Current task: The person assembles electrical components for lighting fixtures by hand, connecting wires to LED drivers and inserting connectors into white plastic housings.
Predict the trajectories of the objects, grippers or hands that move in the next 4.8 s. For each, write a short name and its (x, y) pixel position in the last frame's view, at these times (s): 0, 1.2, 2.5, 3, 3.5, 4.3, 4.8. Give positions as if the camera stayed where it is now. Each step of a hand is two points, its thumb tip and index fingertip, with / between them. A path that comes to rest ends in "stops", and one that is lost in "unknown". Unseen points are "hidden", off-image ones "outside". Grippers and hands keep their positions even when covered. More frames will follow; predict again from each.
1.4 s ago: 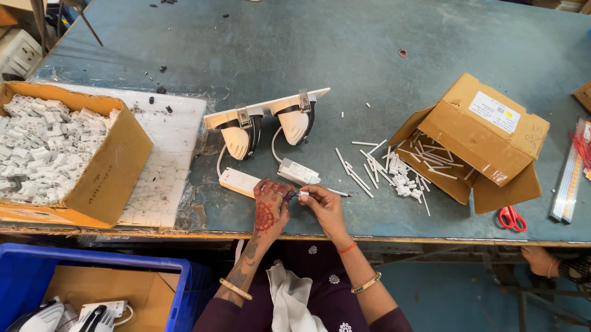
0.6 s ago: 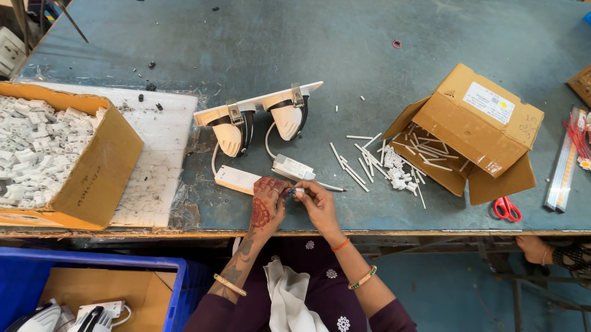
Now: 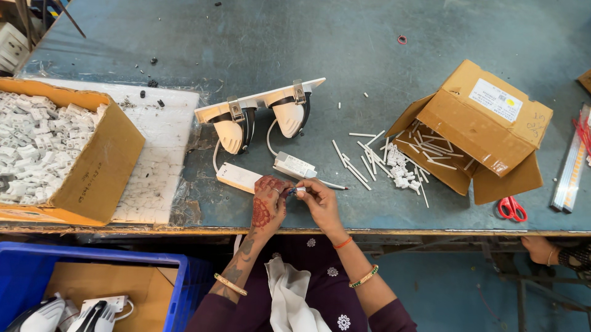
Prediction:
small white wire connector: hidden hidden hidden (405, 183) (351, 185) (350, 182) (345, 178)
left hand: (284, 192)/(291, 185) (341, 192)/(345, 186) (331, 180)/(333, 176) stops
right hand: (298, 193)/(297, 188) (360, 189)/(358, 184) (346, 186)/(347, 183) (399, 185)/(403, 180) (354, 186)/(350, 179) (347, 187)/(347, 176) (341, 182)/(341, 172)

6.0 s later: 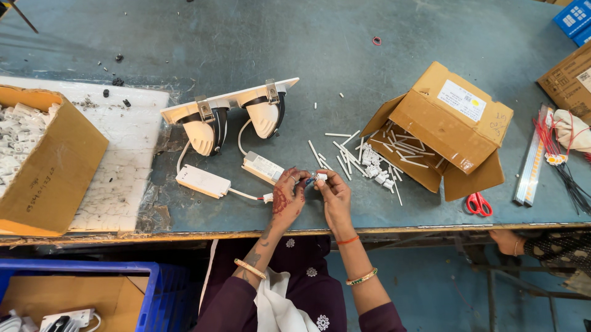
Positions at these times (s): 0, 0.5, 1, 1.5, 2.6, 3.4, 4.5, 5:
white twin-spotlight fixture: (231, 110) (231, 110) (231, 110) (231, 110) (231, 110) (231, 110) (265, 26) outside
white LED driver: (263, 168) (264, 168) (263, 169) (261, 169) (263, 169) (263, 169) (279, 78) (282, 11)
small white wire connector: (321, 178) (320, 178) (323, 181) (321, 183) (320, 181) (316, 184) (302, 121) (308, 8)
left hand: (304, 182)/(308, 176) (303, 183)/(307, 176) (305, 185)/(309, 177) (305, 181)/(306, 177) (306, 184)/(310, 178) (216, 136)/(180, 108) (246, 38)/(235, 20) (235, 98)/(248, 80)

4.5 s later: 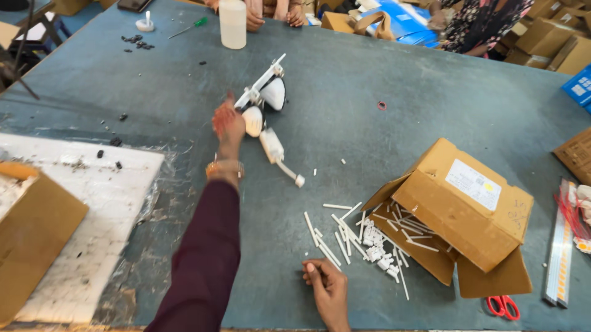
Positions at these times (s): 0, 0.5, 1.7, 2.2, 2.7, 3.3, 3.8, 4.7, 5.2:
white twin-spotlight fixture: (261, 92) (242, 34) stops
white twin-spotlight fixture: hidden hidden outside outside outside outside (213, 197) (182, 193) (182, 193)
white LED driver: (272, 145) (277, 55) stops
white LED driver: hidden hidden hidden hidden hidden outside (222, 293) (218, 266) (233, 260)
small white wire connector: (299, 181) (304, 71) stops
left hand: (239, 106)/(229, 89) (219, 172)/(234, 154) outside outside outside outside (188, 188)/(206, 176) (186, 286)/(141, 265) (177, 300)/(179, 260)
right hand: (311, 266)/(304, 265) (310, 263)/(304, 263) (254, 231)/(259, 230) unknown

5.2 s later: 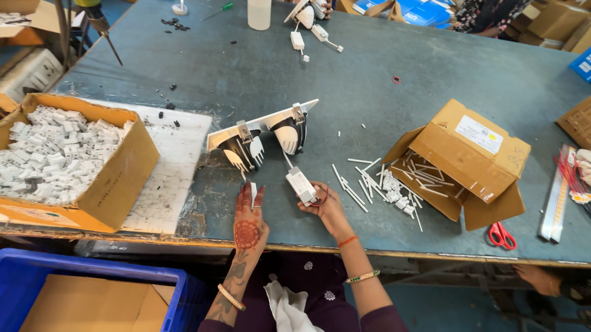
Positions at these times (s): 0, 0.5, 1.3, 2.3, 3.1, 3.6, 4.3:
white twin-spotlight fixture: (264, 133) (264, 133) (269, 127) (268, 128) (271, 129) (281, 147) (287, 161)
left hand: (257, 216)/(260, 184) (247, 178)/(229, 159) (224, 118)/(203, 127) (225, 115)/(223, 122) (227, 122)/(222, 128) (245, 177)/(221, 151) (250, 189)/(234, 170)
right hand: (318, 187)/(307, 185) (331, 188)/(328, 187) (324, 187)/(325, 187) (316, 189)/(319, 187) (315, 189)/(318, 187) (319, 187)/(323, 181) (321, 188)/(328, 183)

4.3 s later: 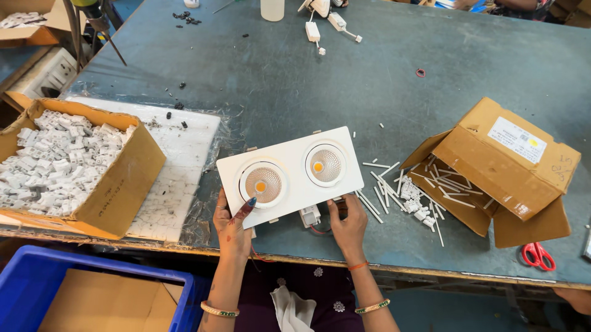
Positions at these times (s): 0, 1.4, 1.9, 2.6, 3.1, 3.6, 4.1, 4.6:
white twin-spotlight fixture: (291, 175) (265, 139) stops
white LED driver: (309, 215) (306, 189) (315, 201) (310, 198) (311, 198) (314, 198) (312, 199) (309, 199)
thin white wire sleeve: hidden hidden (373, 204) (354, 223) (367, 225) (353, 230) (348, 231) (344, 233)
left hand: (252, 203)/(235, 181) (315, 221)/(322, 216) (329, 237)/(343, 230) (330, 227)/(337, 219) (326, 224)/(332, 217) (328, 228)/(334, 222) stops
right hand: (329, 200)/(337, 194) (331, 211)/(329, 198) (374, 203)/(375, 201) (364, 235)/(357, 219) (375, 230)/(367, 219) (358, 235)/(353, 225) (355, 238)/(349, 227) (352, 234)/(347, 228)

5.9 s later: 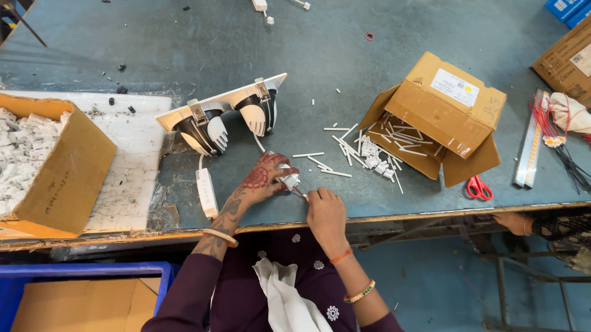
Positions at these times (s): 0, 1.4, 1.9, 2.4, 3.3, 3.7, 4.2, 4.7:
white LED driver: (284, 175) (285, 173) (285, 173) (280, 172) (267, 172) stops
thin white wire sleeve: (301, 194) (300, 189) (301, 189) (307, 196) (302, 196) (304, 192) (306, 193) (291, 187)
left hand: (286, 188)/(297, 173) (288, 192)/(299, 171) (288, 190)/(298, 170) (288, 193)/(295, 173) (302, 202)/(311, 196) (302, 197)/(310, 188) (307, 198)/(310, 190) (297, 186)/(300, 181)
right hand: (310, 198)/(310, 199) (300, 188)/(301, 187) (301, 189)/(304, 189) (355, 181)/(355, 176) (338, 187)/(335, 186) (316, 193)/(317, 188) (318, 192)/(319, 191) (305, 187)/(307, 186)

